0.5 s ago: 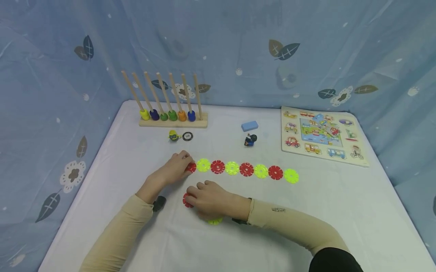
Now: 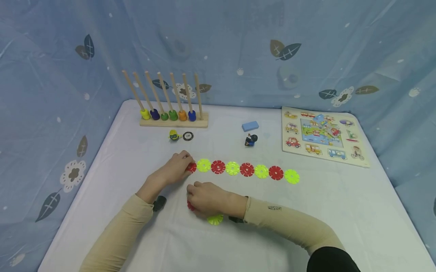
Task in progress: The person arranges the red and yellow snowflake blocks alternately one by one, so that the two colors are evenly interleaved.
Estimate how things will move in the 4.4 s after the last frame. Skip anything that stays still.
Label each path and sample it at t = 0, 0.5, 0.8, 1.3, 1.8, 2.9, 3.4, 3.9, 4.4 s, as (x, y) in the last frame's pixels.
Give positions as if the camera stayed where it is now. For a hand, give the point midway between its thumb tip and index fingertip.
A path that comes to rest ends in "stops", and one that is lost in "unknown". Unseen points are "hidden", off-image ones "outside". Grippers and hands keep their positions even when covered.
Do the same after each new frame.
red snowflake block: (191, 204) (193, 206) (195, 207) (218, 195) (259, 187) (307, 177) stops
right hand: (193, 207) (194, 210) (195, 212) (217, 200) (258, 191) (307, 182) (305, 182) (268, 190) (220, 218)

